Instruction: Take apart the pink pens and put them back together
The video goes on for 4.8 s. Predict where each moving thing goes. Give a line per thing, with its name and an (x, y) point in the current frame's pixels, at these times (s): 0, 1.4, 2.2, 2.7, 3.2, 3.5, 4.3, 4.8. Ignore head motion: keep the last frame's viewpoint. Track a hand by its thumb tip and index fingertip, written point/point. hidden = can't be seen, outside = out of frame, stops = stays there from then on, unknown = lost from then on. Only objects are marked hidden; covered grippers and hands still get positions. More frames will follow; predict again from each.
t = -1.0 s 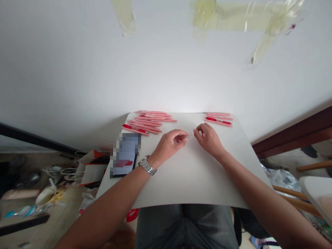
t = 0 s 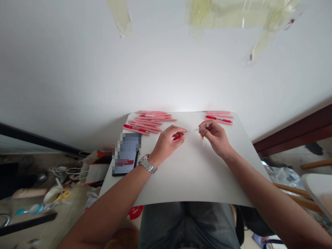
right hand: (201, 129)/(200, 127) (197, 137)/(196, 133) (197, 137)/(196, 132) (198, 135)/(201, 140) (198, 137)/(197, 136) stops

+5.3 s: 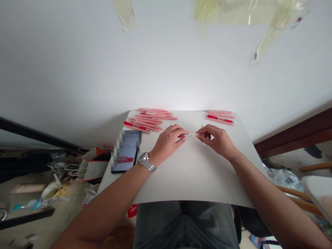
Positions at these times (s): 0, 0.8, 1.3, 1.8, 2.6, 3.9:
red ink refill: hidden hidden (203, 129) (207, 129) (216, 120) (194, 130)
right hand: (198, 136)/(198, 135) (198, 134)/(198, 130) (204, 132)/(207, 135) (208, 130)/(210, 132) (215, 121)/(217, 121) (205, 126)/(205, 125)

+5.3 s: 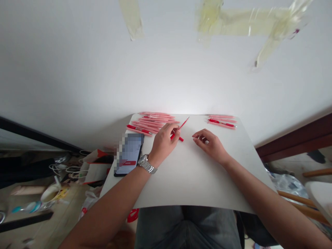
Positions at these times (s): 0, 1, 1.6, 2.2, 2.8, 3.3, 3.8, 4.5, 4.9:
clear pen barrel with red clip: (173, 134) (173, 133) (177, 132) (185, 139) (185, 140) (184, 136) stops
red ink refill: (183, 124) (181, 128) (185, 126) (194, 136) (193, 138) (193, 131) (195, 133) stops
red rubber pen grip: (181, 139) (180, 138) (186, 135) (193, 143) (196, 144) (207, 130) (210, 130) (207, 130) (206, 132)
left hand: (179, 131)/(180, 131) (183, 142)/(176, 136) (186, 139)/(180, 137) (194, 148)/(192, 141) (195, 150)/(193, 141) (188, 138)/(189, 137) stops
right hand: (195, 139)/(194, 139) (196, 138)/(195, 139) (199, 135)/(196, 139) (195, 141)/(196, 149) (195, 142)/(197, 146) (209, 129)/(210, 134) (211, 129)/(212, 132) (208, 132)/(208, 132) (206, 133)/(206, 132)

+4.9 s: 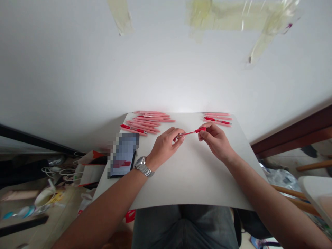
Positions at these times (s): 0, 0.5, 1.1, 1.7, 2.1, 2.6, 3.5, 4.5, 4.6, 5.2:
clear pen barrel with red clip: (178, 137) (181, 138) (181, 140) (182, 141) (182, 140) (176, 132) (130, 152) (114, 168) stops
red rubber pen grip: (201, 130) (193, 135) (192, 137) (192, 137) (192, 136) (186, 126) (135, 144) (117, 158) (117, 158) (119, 160)
left hand: (183, 137)/(184, 136) (184, 140)/(186, 139) (185, 141)/(187, 140) (187, 141)/(188, 141) (187, 141)/(188, 141) (183, 132)/(184, 133) (134, 153)/(140, 149) (116, 168)/(121, 160) (116, 168)/(121, 160) (118, 171)/(123, 162)
right hand: (201, 132)/(202, 130) (194, 138)/(195, 137) (192, 140)/(193, 140) (192, 139)/(194, 140) (191, 139)/(193, 140) (193, 136)/(192, 137) (180, 144)/(181, 145) (141, 157)/(141, 152) (141, 157)/(141, 152) (146, 156)/(145, 153)

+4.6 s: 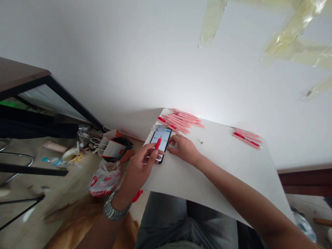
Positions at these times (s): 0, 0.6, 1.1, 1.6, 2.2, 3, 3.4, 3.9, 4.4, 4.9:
clear pen barrel with red clip: (155, 150) (156, 151) (171, 148) (205, 138) (209, 144) (206, 144) (205, 145) (208, 144) stops
red rubber pen grip: (158, 143) (159, 145) (175, 142) (212, 134) (216, 141) (212, 141) (211, 142) (214, 144) stops
left hand: (159, 151)/(159, 146) (159, 154)/(159, 148) (176, 149)/(176, 149) (214, 145)/(212, 140) (217, 147)/(211, 148) (213, 148)/(208, 149) (213, 150)/(209, 148) (214, 147)/(212, 146) stops
right hand: (169, 149)/(170, 145) (174, 149)/(173, 146) (195, 148)/(195, 146) (218, 143)/(217, 145) (220, 146)/(218, 150) (219, 148)/(217, 147) (220, 147)/(219, 148) (234, 143)/(231, 145) (232, 144)/(228, 145) (228, 145)/(224, 145)

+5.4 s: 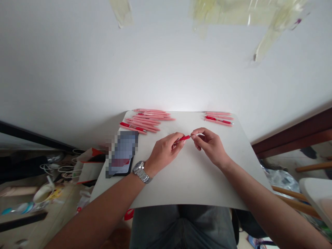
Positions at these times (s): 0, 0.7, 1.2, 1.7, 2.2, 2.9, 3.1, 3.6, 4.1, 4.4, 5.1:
clear pen barrel with red clip: (178, 141) (176, 139) (166, 131) (166, 131) (167, 131) (172, 135) (173, 137) (175, 139) stops
red rubber pen grip: (185, 138) (183, 135) (171, 125) (171, 126) (172, 127) (178, 132) (179, 133) (182, 136) (183, 138) stops
small silver pen tip cone: hidden hidden (174, 138) (174, 138) (174, 137) (189, 131) (190, 131) (189, 134) (189, 136) (190, 137) (189, 139)
left hand: (184, 142)/(184, 140) (182, 140)/(181, 140) (171, 130)/(171, 130) (172, 130)/(172, 131) (172, 131)/(172, 131) (177, 136)/(177, 135) (178, 137)/(178, 136) (180, 140)/(179, 139) (181, 141)/(180, 141) stops
right hand: (193, 137)/(193, 136) (195, 135)/(194, 134) (187, 140)/(186, 139) (181, 142)/(178, 138) (176, 140)/(174, 139) (190, 132)/(190, 130) (193, 131)/(192, 130) (195, 132)/(193, 132) (193, 136)/(191, 134) (192, 137)/(190, 136) (190, 139)/(191, 139)

